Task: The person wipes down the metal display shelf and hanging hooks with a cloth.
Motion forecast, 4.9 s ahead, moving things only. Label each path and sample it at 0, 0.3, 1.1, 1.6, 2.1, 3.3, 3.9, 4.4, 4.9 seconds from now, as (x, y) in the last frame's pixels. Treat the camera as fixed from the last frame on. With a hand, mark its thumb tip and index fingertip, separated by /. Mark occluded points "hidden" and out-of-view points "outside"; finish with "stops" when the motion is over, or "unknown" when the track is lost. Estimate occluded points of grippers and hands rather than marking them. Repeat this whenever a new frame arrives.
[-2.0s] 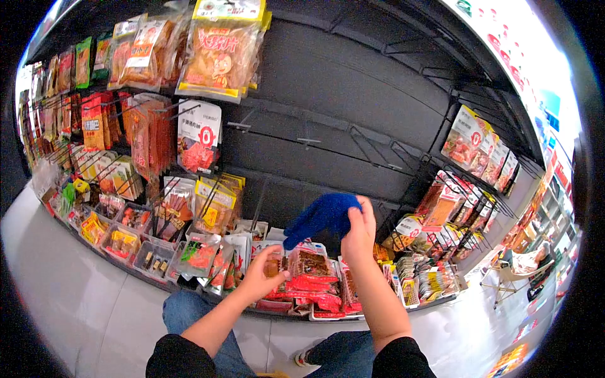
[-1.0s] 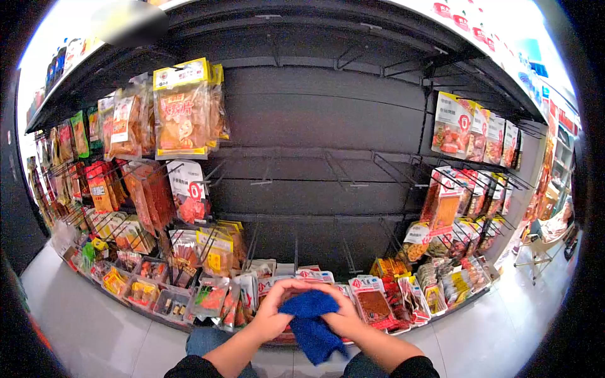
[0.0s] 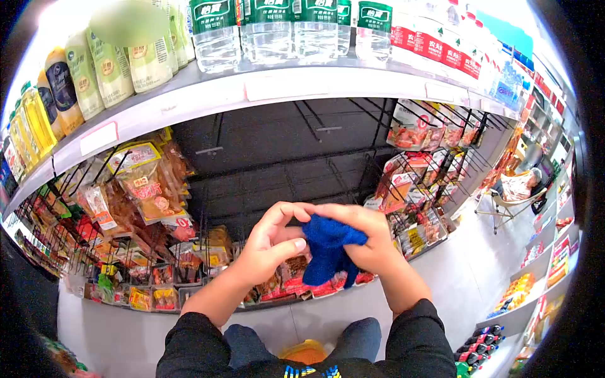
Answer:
blue cleaning cloth: (330, 246) (375, 186) (344, 129) (410, 136) (353, 217) (232, 188) (230, 180) (228, 175) (238, 171)
left hand: (304, 236)/(305, 215) (261, 241)/(266, 226) (240, 278)/(242, 271) (262, 286)/(267, 280) (244, 271)/(249, 267) (201, 240)/(195, 233) (204, 243)/(200, 234) stops
right hand: (348, 230)/(328, 201) (418, 133)/(387, 123) (329, 137)/(334, 110) (412, 128)/(417, 112) (345, 201)/(345, 187) (211, 180)/(209, 171) (194, 177)/(192, 169) (204, 174)/(204, 168) (233, 170)/(232, 164)

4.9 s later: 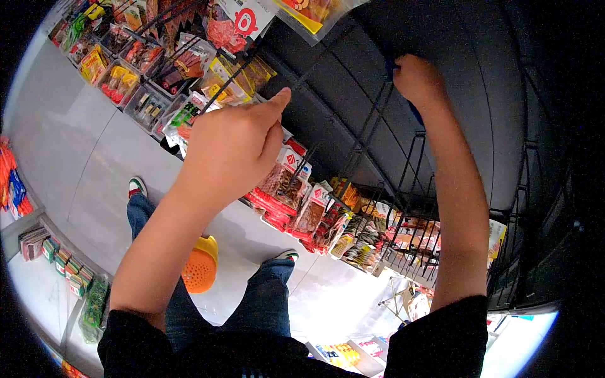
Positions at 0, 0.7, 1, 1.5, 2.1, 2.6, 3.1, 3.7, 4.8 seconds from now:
blue cleaning cloth: (395, 76) (389, 72) (400, 82) (413, 107) (423, 120) (420, 126) (388, 95) (432, 118) hidden
black metal display hook: (367, 123) (367, 123) (367, 123) (367, 123) (367, 123) (378, 122) (379, 124) (399, 145) (391, 156)
left hand: (277, 122)/(285, 93) (275, 121)/(287, 93) (274, 119)/(284, 94) (272, 121)/(282, 97) (373, 163)/(357, 131) (371, 147)/(373, 110) (374, 150)/(380, 109) (393, 177)/(396, 135) (392, 184)/(390, 146)
right hand: (396, 67)/(398, 60) (387, 52)/(387, 45) (395, 64)/(395, 55) (408, 72)/(410, 64) (424, 95)/(427, 85) (414, 100)/(418, 93) (395, 108)/(394, 85) (428, 99)/(434, 88) (398, 84)/(402, 72)

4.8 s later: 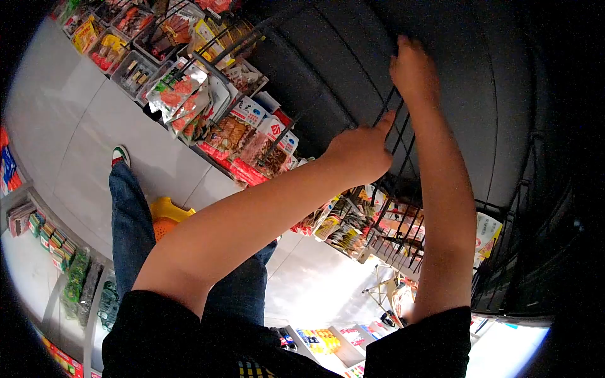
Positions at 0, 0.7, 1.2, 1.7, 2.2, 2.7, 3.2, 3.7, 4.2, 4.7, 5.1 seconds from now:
blue cleaning cloth: hidden (420, 100) (394, 120) (389, 112) (370, 84) (369, 83) (362, 78) (380, 79) (367, 87) stops
black metal display hook: (381, 118) (387, 108) (388, 124) (379, 117) (360, 89) (360, 82) (352, 80) (350, 79) (353, 89) (354, 84) (356, 81)
left hand: (381, 153)/(381, 111) (381, 146)/(375, 111) (388, 145)/(376, 132) (377, 135)/(368, 128) (360, 104)/(353, 103) (361, 100)/(357, 92) (356, 97)/(349, 101) (360, 99)/(353, 93) (357, 98)/(353, 63) (367, 98)/(357, 69) (366, 100)/(353, 65)
right hand: (394, 46)/(399, 35) (421, 74)/(428, 75) (398, 82)/(394, 83) (393, 75)/(390, 77) (375, 43)/(373, 50) (373, 41)/(373, 50) (391, 46)/(388, 50) (392, 45)/(397, 32) (381, 37)/(362, 49) (378, 39)/(364, 48) (382, 43)/(372, 53)

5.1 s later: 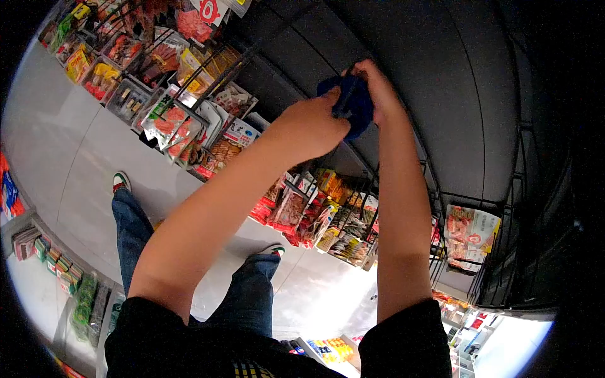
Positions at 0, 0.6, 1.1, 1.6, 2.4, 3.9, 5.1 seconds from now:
blue cleaning cloth: (348, 104) (367, 128) (401, 103) (393, 101) hidden (378, 152) hidden
black metal display hook: (334, 104) (342, 112) (336, 117) stops
black metal display hook: (386, 185) (386, 185) (386, 185) (383, 205) (406, 199) (398, 201) (410, 203)
left hand: (344, 122)/(331, 87) (346, 132)/(338, 105) (393, 227)/(397, 184) (372, 233)/(379, 202) (369, 231)/(380, 205) (374, 223)/(389, 180) (382, 232)/(393, 193)
right hand: (359, 61)/(350, 72) (373, 87)/(370, 96) (405, 95)/(403, 82) (402, 95)/(399, 84) (416, 121)/(415, 109) (394, 130)/(387, 130) (410, 124)/(410, 112)

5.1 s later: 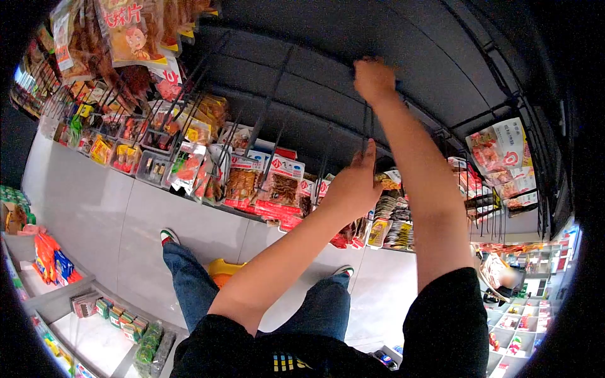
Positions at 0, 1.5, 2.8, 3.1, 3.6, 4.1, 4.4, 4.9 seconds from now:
blue cleaning cloth: hidden (360, 117) (333, 107) (340, 107) (346, 113) (422, 118) (433, 113) (405, 100)
black metal display hook: (368, 132) (366, 128) (334, 116) (337, 116) (352, 123) (349, 132) stops
black metal display hook: (406, 123) (406, 123) (406, 123) (406, 123) (406, 123) (406, 123) (406, 123) (407, 147)
left hand: (373, 182)/(364, 138) (374, 184)/(365, 141) (340, 168)/(333, 124) (344, 170)/(337, 127) (354, 173)/(347, 132) (407, 201)/(410, 164) (414, 190)/(404, 158) (410, 191)/(404, 160)
right hand: (357, 74)/(353, 65) (368, 83)/(364, 95) (342, 66)/(334, 81) (346, 68)/(340, 84) (351, 72)/(347, 89) (427, 100)/(428, 87) (433, 96)/(435, 84) (412, 99)/(403, 88)

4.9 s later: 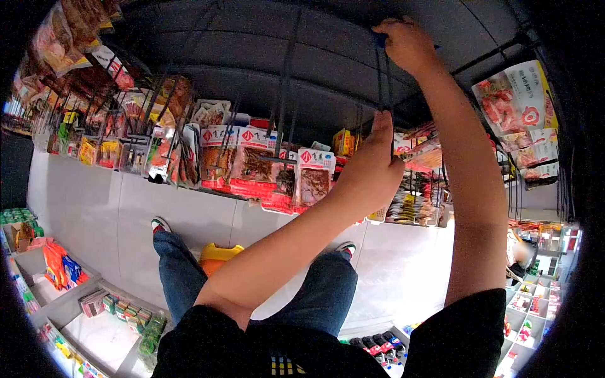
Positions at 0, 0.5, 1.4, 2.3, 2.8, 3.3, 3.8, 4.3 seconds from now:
blue cleaning cloth: (382, 40) (419, 87) (389, 97) (354, 24) (429, 95) (386, 112) stops
black metal display hook: (385, 94) (390, 99) (401, 110) (405, 105) (408, 102) (414, 111) (419, 114) (419, 116)
left hand: (395, 157)/(382, 113) (395, 160)/(381, 111) (415, 166)/(400, 115) (420, 175)/(411, 126) (414, 174)/(404, 124) stops
right hand: (390, 37)/(376, 26) (401, 48)/(407, 41) (392, 73)/(395, 78) (366, 33)/(359, 19) (415, 56)/(425, 60) (406, 76)/(394, 80) stops

